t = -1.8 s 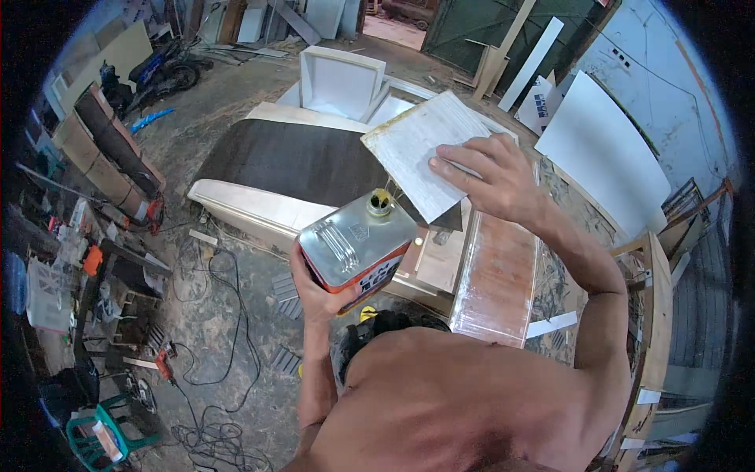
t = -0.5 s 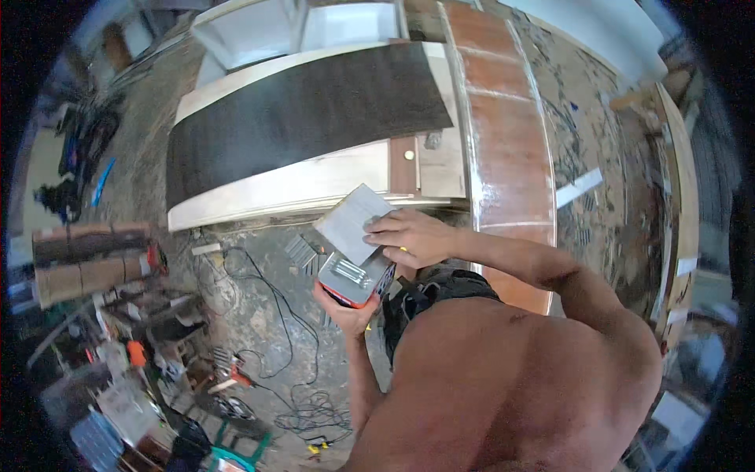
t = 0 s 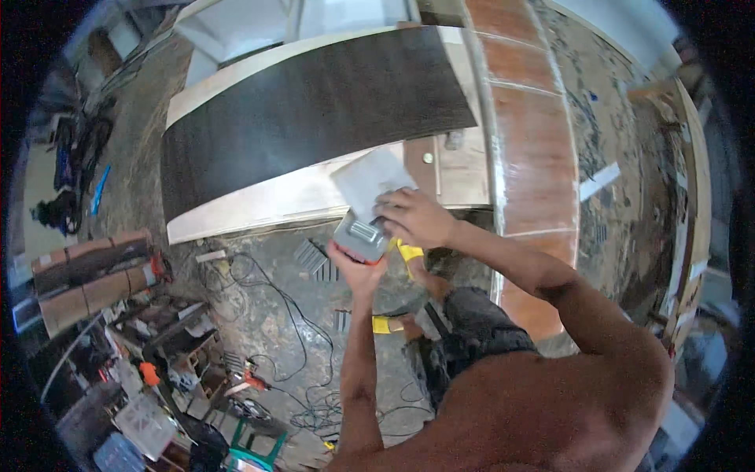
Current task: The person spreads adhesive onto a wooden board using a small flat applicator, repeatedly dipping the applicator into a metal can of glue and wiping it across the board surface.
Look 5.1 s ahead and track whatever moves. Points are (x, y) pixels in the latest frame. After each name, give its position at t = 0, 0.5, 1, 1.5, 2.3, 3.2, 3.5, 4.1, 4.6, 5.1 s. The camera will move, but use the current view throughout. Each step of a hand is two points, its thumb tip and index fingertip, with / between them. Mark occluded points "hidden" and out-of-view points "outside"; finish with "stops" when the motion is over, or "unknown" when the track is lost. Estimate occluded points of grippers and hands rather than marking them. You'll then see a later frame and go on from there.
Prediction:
metal glue can: (360, 240) (358, 184) (336, 185) stops
flat white square applicator: (373, 182) (371, 148) (348, 154) (350, 151) (339, 153) stops
left hand: (387, 254)/(337, 235) (363, 206)/(328, 175) (337, 209)/(307, 181) (399, 373)/(385, 378) (383, 413)/(383, 412) (403, 414)/(404, 410) (404, 418)/(405, 414) (431, 471)/(430, 468) (423, 457)/(423, 454) outside
right hand: (392, 225)/(380, 211) (383, 167)/(373, 158) (362, 170)/(349, 163) (363, 178)/(354, 169) (368, 330)/(363, 326) (282, 433)/(280, 429) (293, 425)/(291, 421) (334, 452)/(333, 447) outside outside

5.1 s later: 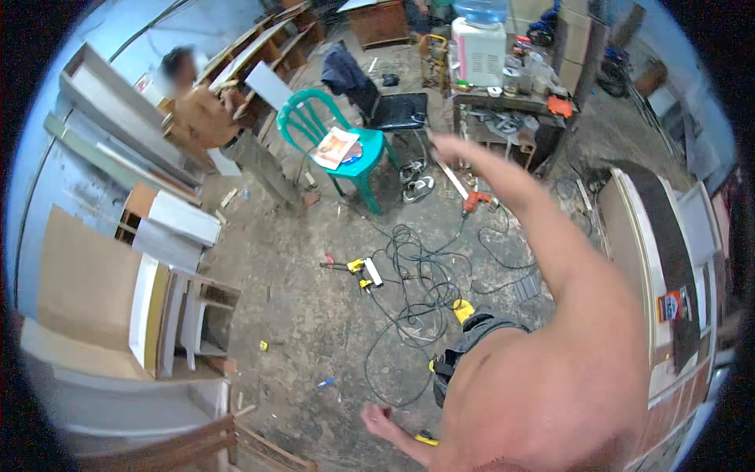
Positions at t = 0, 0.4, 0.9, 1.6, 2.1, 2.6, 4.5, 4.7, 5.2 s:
left hand: (375, 404)/(371, 399) outside outside outside (303, 364)/(279, 365) (301, 183)/(292, 179) (275, 338)/(279, 345) (261, 311)/(267, 318) (214, 241)/(219, 244)
right hand: (444, 151)/(438, 133) (506, 325)/(505, 324) (481, 297)/(478, 295) (446, 297)/(444, 294) (428, 290)/(429, 290) (416, 268)/(417, 269) (328, 256)/(333, 256) (331, 257)/(336, 259) (269, 182)/(271, 182)

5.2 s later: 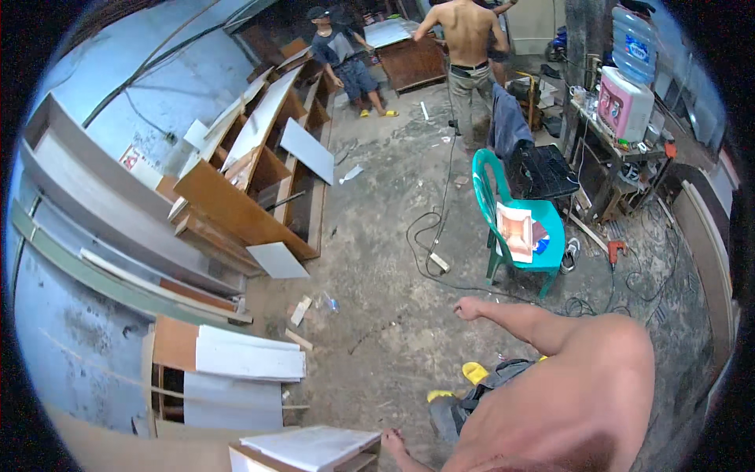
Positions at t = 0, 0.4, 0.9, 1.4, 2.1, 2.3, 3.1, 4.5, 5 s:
long wooden stick: hidden hidden (238, 95) (238, 95) (238, 95) (238, 95) (255, 77) (262, 73) (281, 67)
left hand: (391, 426)/(399, 427) (392, 385)/(396, 392) (304, 314)/(308, 319) (343, 297)/(346, 303) (322, 235)/(325, 237) (306, 187)/(309, 189) (257, 99)/(251, 96) (266, 81)/(266, 84) (288, 79)/(292, 77)
right hand: (461, 315)/(457, 314) (492, 328)/(495, 330) (406, 287)/(408, 287) (397, 244)/(405, 244) (357, 193)/(370, 196) (345, 174)/(358, 176) (389, 144)/(392, 149) (330, 107)/(334, 109) (308, 76)/(311, 79)

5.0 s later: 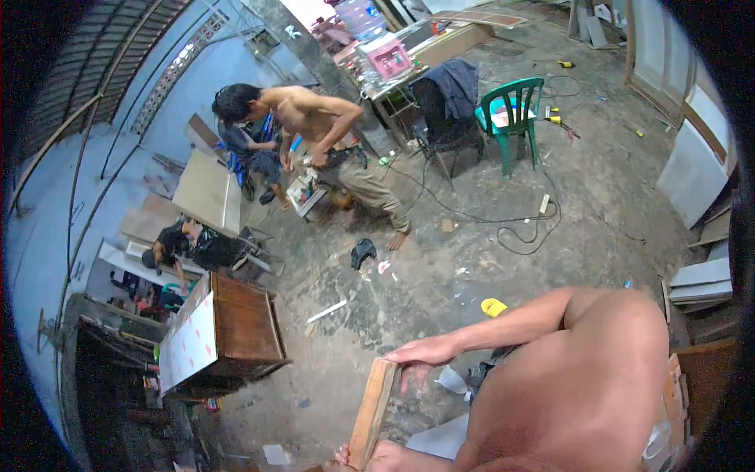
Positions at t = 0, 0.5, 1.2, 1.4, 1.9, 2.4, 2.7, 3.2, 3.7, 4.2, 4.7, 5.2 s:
long wooden stick: (363, 437) (395, 425) (428, 443) outside outside (407, 430) (440, 272) (370, 328) (355, 386) (354, 264) (418, 209) (465, 216)
left hand: outside/(337, 462) (357, 458)/(350, 446) outside outside outside (384, 439)/(388, 427) (393, 348)/(389, 339) (402, 304)/(406, 303) (406, 330)/(410, 331) (425, 312)/(424, 321) (462, 307)/(452, 299) (310, 330)/(300, 330)
right hand: (387, 359)/(379, 375) (415, 369)/(417, 375) (472, 310)/(475, 317) (488, 285)/(493, 296) (501, 249)/(517, 258) (493, 274)/(496, 275) (500, 264)/(507, 264) (540, 279)/(546, 283) (437, 274)/(432, 270) (320, 274)/(296, 267) (377, 239)/(379, 223) (454, 218)/(459, 212)

